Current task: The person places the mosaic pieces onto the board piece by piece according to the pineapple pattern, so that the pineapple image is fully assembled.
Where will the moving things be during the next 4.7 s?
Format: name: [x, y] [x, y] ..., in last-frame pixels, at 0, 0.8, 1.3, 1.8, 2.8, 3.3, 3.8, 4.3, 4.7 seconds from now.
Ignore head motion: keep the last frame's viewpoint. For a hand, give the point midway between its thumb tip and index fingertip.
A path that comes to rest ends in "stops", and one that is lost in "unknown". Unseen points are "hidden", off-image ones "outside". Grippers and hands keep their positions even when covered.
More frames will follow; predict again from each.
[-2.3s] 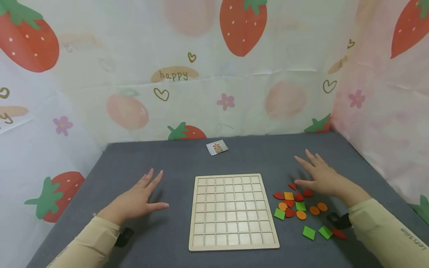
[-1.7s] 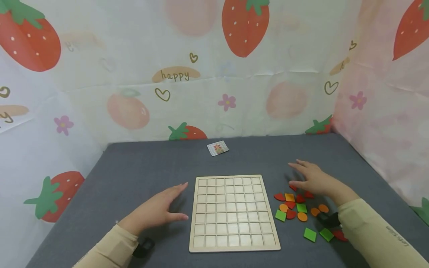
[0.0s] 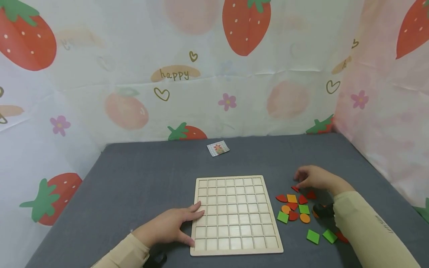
red triangle mosaic piece: [296, 189] [296, 189] [296, 189] [292, 185] [266, 177] [250, 181] [236, 181] [230, 182] [230, 183]
right hand: [287, 181] [289, 186] [288, 186] [286, 182] [260, 174] [244, 177] [232, 175] [227, 177] [227, 177]

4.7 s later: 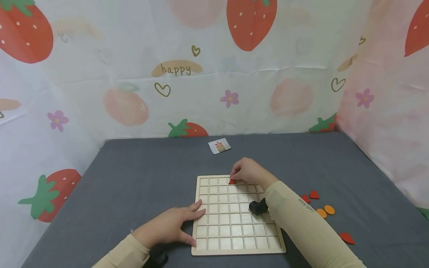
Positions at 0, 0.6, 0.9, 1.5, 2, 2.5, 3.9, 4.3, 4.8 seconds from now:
right hand: [228, 175] [228, 175] [228, 175] [228, 175] [230, 174] [242, 170] [275, 191] [277, 195] [277, 195]

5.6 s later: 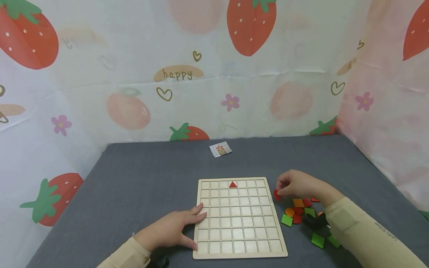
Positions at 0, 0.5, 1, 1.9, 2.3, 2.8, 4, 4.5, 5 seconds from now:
red quarter-circle mosaic piece: [278, 195] [262, 188] [250, 186] [229, 190] [226, 190] stops
right hand: [272, 190] [256, 182] [243, 181] [226, 184] [223, 186] stops

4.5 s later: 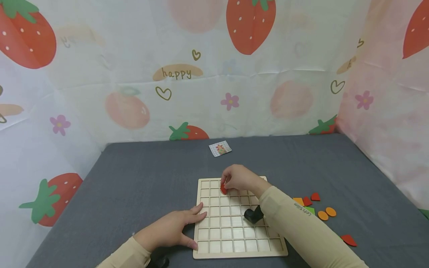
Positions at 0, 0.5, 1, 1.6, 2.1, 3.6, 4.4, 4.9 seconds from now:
right hand: [221, 183] [222, 186] [223, 187] [228, 179] [244, 175] [288, 197] [289, 197] [287, 192]

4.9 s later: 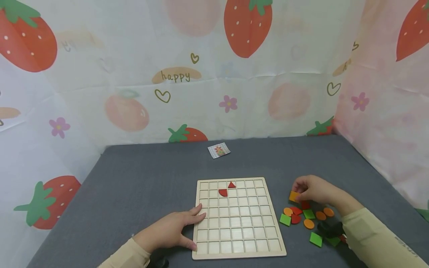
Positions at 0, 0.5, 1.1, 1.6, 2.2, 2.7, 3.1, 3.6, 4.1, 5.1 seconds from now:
orange square mosaic piece: [294, 197] [280, 189] [254, 184] [239, 186] [232, 190] stops
right hand: [285, 192] [273, 184] [248, 179] [235, 182] [230, 183] [230, 186] [231, 186] [231, 187] [232, 184] [260, 177]

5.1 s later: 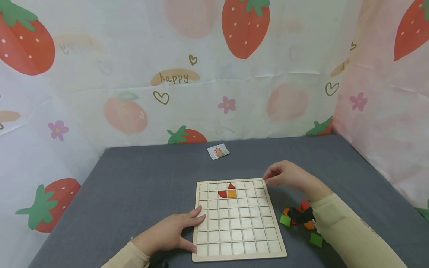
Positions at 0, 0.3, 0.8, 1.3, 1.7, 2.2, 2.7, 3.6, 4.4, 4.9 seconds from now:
red quarter-circle mosaic piece: [313, 198] [313, 198] [313, 198] [313, 198] [312, 198] [314, 199] [311, 193] [300, 191] [274, 188] [261, 187]
right hand: [259, 178] [272, 180] [288, 187] [301, 192] [302, 195] [305, 198] [301, 195] [291, 189] [267, 184] [252, 182]

